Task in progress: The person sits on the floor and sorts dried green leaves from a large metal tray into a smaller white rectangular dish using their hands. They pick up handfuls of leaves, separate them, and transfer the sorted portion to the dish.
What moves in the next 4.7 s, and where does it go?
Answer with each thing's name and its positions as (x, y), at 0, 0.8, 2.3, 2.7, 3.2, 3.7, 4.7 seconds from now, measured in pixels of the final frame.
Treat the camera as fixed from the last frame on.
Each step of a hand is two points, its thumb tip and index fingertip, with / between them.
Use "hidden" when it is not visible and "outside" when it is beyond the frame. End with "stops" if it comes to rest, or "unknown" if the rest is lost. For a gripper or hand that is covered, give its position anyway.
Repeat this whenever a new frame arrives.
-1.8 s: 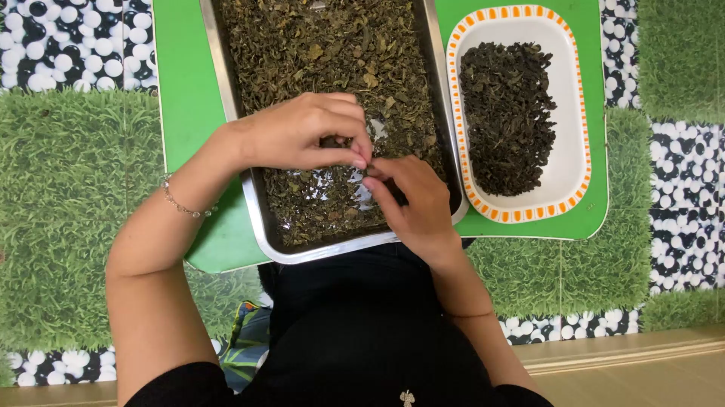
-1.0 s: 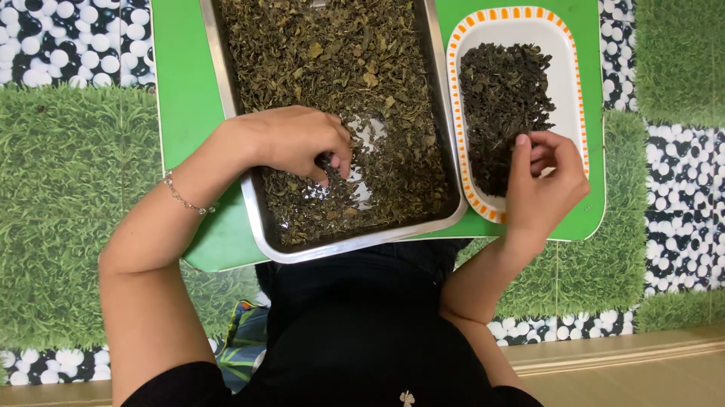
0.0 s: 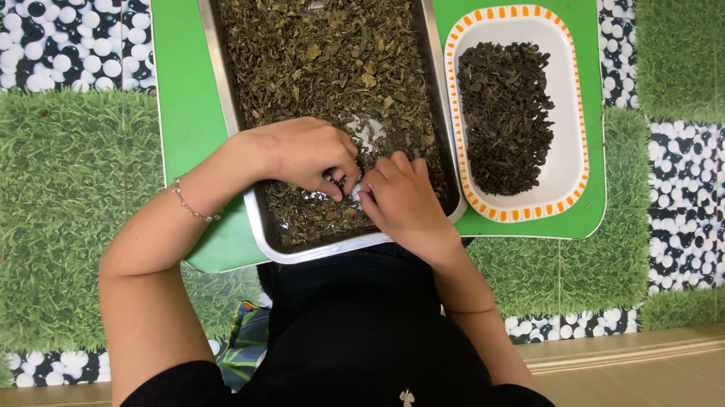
left hand: (339, 198)/(345, 191) (338, 171)/(346, 166) (365, 159)/(367, 153) (372, 176)/(372, 171) (308, 203)/(327, 183) (311, 177)/(324, 165) (284, 193)/(294, 181)
right hand: (362, 193)/(370, 191) (388, 181)/(384, 175) (391, 176)/(396, 155) (370, 180)/(370, 184) (500, 147)/(495, 140) (481, 156)/(485, 146) (362, 194)/(355, 180)

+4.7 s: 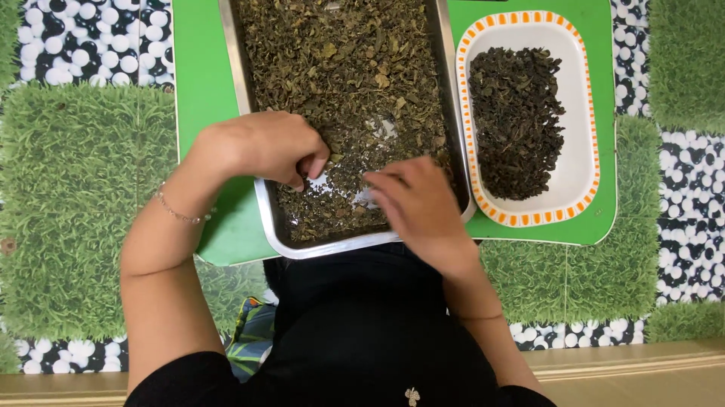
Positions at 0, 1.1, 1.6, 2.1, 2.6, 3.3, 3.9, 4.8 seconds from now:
left hand: (295, 192)/(305, 181) (296, 193)/(312, 180) (300, 190)/(316, 179) (301, 190)/(315, 185) (313, 186)/(317, 183) (350, 186)/(349, 183) (310, 200)/(319, 195) (315, 203)/(313, 194)
right hand: (373, 195)/(366, 181) (364, 184)/(358, 176) (373, 184)/(367, 182) (527, 157)/(543, 134) (481, 153)/(481, 143) (356, 193)/(356, 193) (525, 164)/(535, 152) (493, 182)/(499, 162)

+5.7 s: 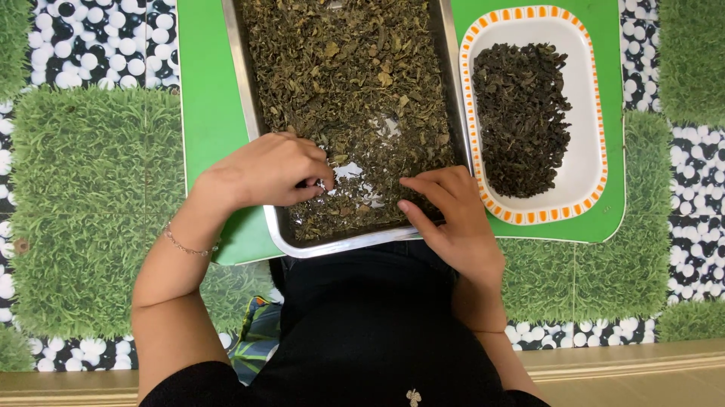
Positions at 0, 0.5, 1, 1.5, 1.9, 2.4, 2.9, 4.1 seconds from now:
left hand: (319, 191)/(321, 189) (340, 206)/(338, 202) (353, 222)/(330, 217) (317, 121)/(313, 114) (329, 125)/(328, 114) (329, 124)/(326, 120) (331, 124)/(322, 116) (316, 105)/(320, 102)
right hand: (402, 204)/(398, 183) (379, 219)/(376, 202) (387, 228)/(378, 221) (516, 170)/(529, 151) (499, 172)/(510, 155) (473, 172)/(478, 158) (383, 184)/(385, 164) (360, 107)/(347, 95)

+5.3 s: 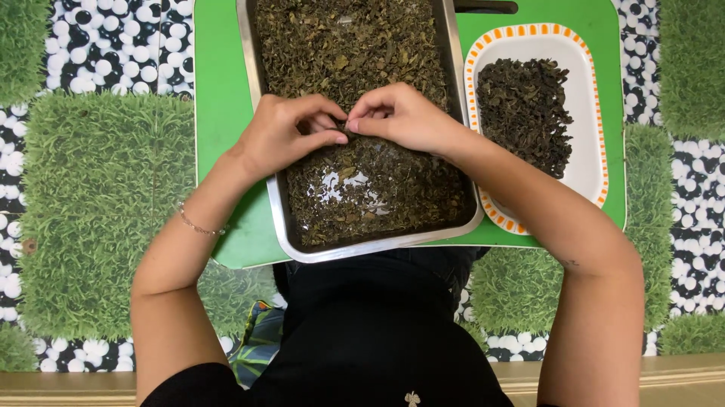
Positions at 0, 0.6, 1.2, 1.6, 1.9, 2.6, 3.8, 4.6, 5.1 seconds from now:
large metal tray: (361, 120) (361, 120) (361, 120) (361, 120) (361, 120) (361, 120) (361, 120) (361, 120) (400, 105)
pile of dried green leaves: (355, 93) (355, 93) (355, 93) (355, 93) (355, 93) (355, 93) (355, 93) (355, 93) (412, 106)
left hand: (340, 138)/(342, 117) (417, 195)/(422, 190) (568, 161)/(586, 144) (375, 190)/(389, 166) (326, 203)/(327, 194) (359, 175)/(355, 166) (398, 199)/(398, 155) (325, 138)/(321, 118) (315, 144)/(281, 87)
right hand: (354, 128)/(348, 131) (480, 319)/(459, 299) (485, 274)/(490, 261) (494, 254)/(499, 242) (496, 242)/(502, 230) (540, 285)/(554, 281) (425, 220)/(406, 216) (441, 203)/(427, 184) (362, 132)/(345, 108)

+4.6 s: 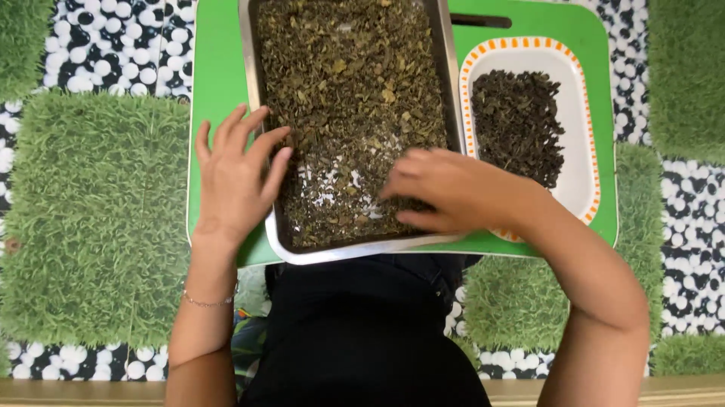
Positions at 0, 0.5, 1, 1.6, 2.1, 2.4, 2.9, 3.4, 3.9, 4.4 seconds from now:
large metal tray: (358, 122) (367, 125) (357, 155) (362, 166) stops
pile of dried green leaves: (358, 113) (367, 121) (364, 151) (366, 169) (375, 165) (371, 165) (373, 168) stops
left hand: (289, 152)/(286, 133) (281, 158)/(248, 104) (273, 195)/(251, 139) (281, 170)/(255, 131) (279, 167)/(259, 130) (284, 167)/(262, 125) (279, 164)/(266, 130) (280, 166)/(266, 134) stops
right hand: (399, 216)/(388, 198) (330, 149)/(314, 127) (385, 148)/(379, 140) (303, 161)/(284, 122) (365, 217)/(370, 203) (375, 194)/(381, 173) (356, 143)/(366, 124) (354, 111)/(347, 103) (351, 105)/(345, 102) (364, 44)/(348, 54)

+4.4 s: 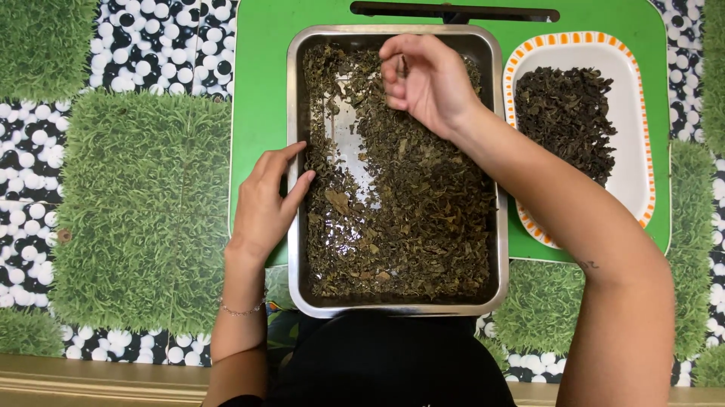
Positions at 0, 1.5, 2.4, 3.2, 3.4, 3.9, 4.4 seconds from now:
right hand: (401, 46)/(383, 56) (339, 123)/(335, 109) (624, 36)/(617, 64) (377, 112)/(354, 105) (371, 119)/(358, 104) (359, 126)/(355, 120) (444, 59)/(447, 43)

